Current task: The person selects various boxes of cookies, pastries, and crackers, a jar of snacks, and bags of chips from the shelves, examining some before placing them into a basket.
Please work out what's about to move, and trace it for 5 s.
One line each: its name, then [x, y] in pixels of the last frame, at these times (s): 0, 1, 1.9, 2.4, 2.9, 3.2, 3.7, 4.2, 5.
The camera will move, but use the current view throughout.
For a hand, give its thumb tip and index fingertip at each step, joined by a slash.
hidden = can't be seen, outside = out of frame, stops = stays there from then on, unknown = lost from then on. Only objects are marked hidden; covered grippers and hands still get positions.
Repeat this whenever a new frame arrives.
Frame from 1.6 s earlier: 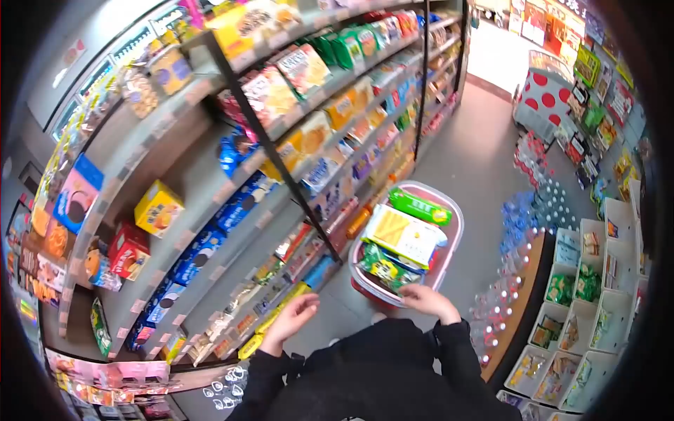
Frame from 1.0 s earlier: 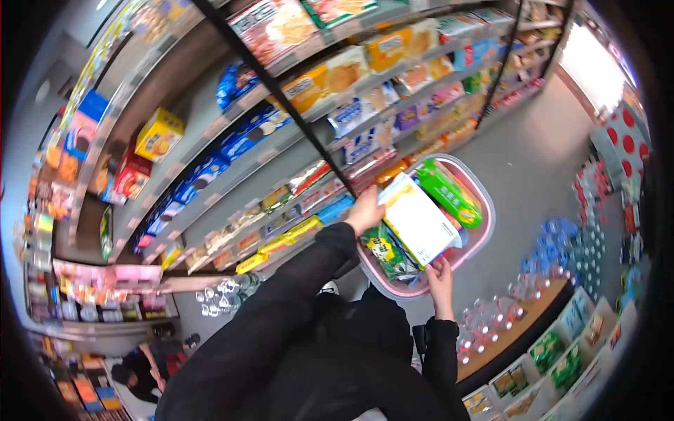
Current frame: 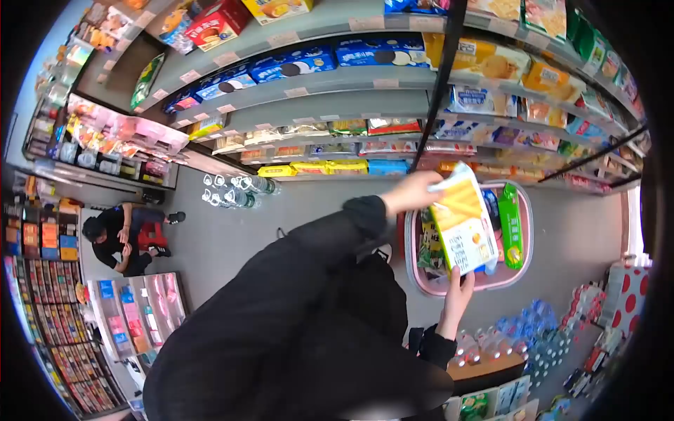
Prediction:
white and yellow egg roll pack: [463, 222] [278, 126] [253, 122] [262, 125] [261, 125] [255, 119] [258, 120] [254, 120] [248, 120]
left hand: [442, 195]/[441, 186] [250, 139]/[254, 135] [228, 131]/[233, 128] [233, 135]/[238, 131] [232, 139]/[238, 132] [226, 129]/[231, 123] [228, 120]/[231, 113] [227, 134]/[227, 120] [279, 189]/[288, 182]
right hand: [458, 267]/[461, 262] [303, 147]/[313, 142] [270, 129]/[278, 124] [282, 136]/[288, 134] [282, 137]/[285, 136] [266, 127]/[272, 123] [272, 117]/[277, 112] [272, 121]/[275, 114] [325, 200]/[331, 196]

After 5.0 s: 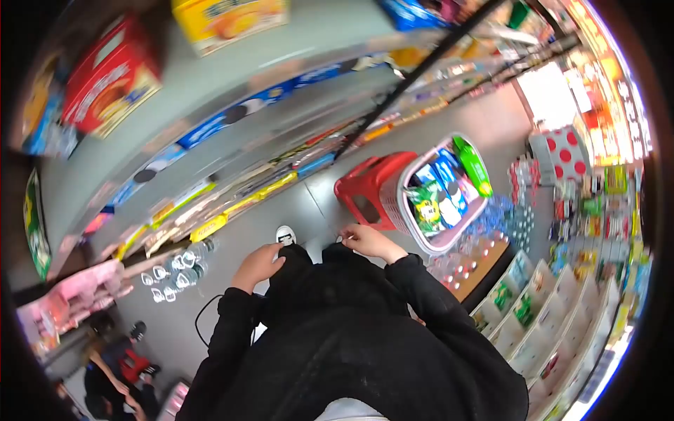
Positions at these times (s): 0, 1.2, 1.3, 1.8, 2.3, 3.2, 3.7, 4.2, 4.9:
green Want Want snack bag: [425, 208] [434, 215] [440, 223] [451, 241] [312, 234] [38, 233] [35, 213] [41, 212] [41, 212]
left hand: [282, 258]/[281, 245] [427, 198]/[425, 196] [436, 206]/[435, 205] [466, 227]/[461, 223] [202, 267]/[166, 230] [48, 285]/[46, 270] [46, 260]/[34, 261] [112, 279]/[99, 267] [401, 219]/[401, 211]
right hand: [345, 242]/[343, 234] [440, 244]/[440, 230] [445, 243]/[445, 230] [435, 255]/[437, 224] [330, 280]/[312, 235] [58, 271]/[38, 232] [51, 255]/[36, 227] [130, 291]/[114, 272] [450, 224]/[452, 211]

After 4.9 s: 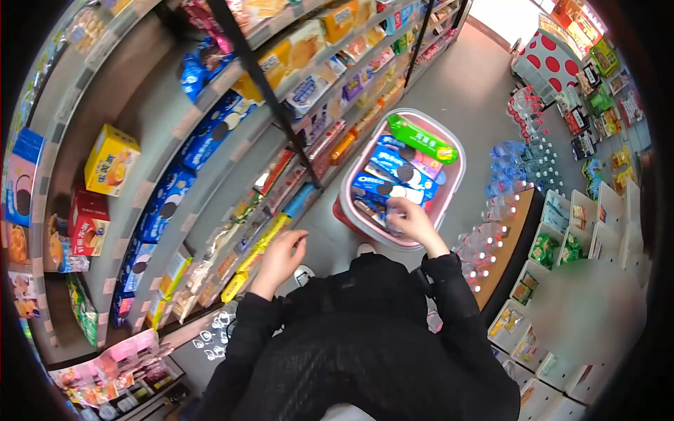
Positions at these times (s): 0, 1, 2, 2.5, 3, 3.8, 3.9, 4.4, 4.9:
bright green egg roll pack: [422, 139] [414, 129] [228, 268] [204, 256] [193, 238] [194, 231] [193, 232] [202, 223] [202, 223]
left hand: [303, 242]/[304, 233] [360, 225]/[358, 217] [214, 290]/[219, 268] [190, 272]/[198, 264] [196, 264]/[193, 251] [198, 257]/[191, 249] [196, 257]/[188, 251] [274, 255]/[278, 248] [341, 251]/[342, 243]
right hand: [389, 219]/[390, 203] [436, 151]/[435, 126] [270, 231]/[271, 203] [244, 231]/[245, 229] [215, 198]/[219, 196] [225, 210]/[221, 196] [224, 210]/[227, 191] [339, 232]/[337, 225] [416, 215]/[419, 195]

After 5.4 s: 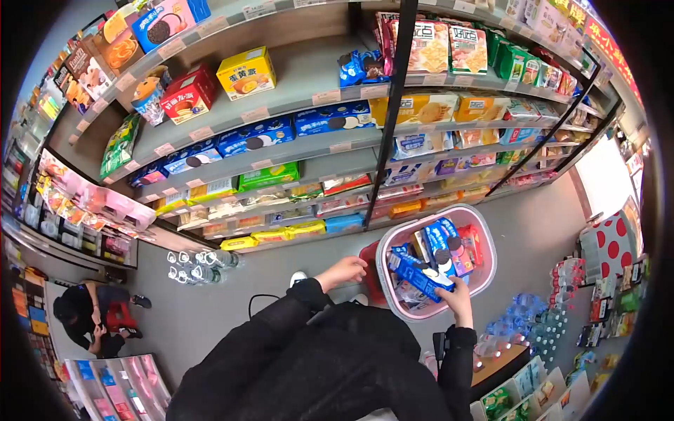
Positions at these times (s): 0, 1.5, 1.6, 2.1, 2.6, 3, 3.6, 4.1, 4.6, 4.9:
blue Oreo box: [420, 275] [330, 133] [332, 131] stops
blue Oreo box: [440, 252] [440, 252] [440, 252] [440, 252] [439, 251] [420, 238] [280, 202] [236, 157] [251, 150] [258, 149]
left hand: [363, 268]/[366, 266] [294, 145]/[289, 127] [299, 145]/[292, 126] [288, 154]/[290, 144] [341, 224]/[347, 220] [358, 231]/[361, 223] [242, 201]/[249, 190] [201, 162]/[200, 152] [224, 160]/[217, 147] [231, 164]/[221, 145]
right hand: [438, 291]/[452, 277] [355, 133]/[360, 119] [348, 129]/[353, 118] [367, 188]/[365, 181] [439, 265]/[453, 254] [427, 258]/[438, 242] [321, 191]/[336, 162] [274, 144]/[274, 136] [282, 149]/[287, 135] [284, 152]/[291, 135]

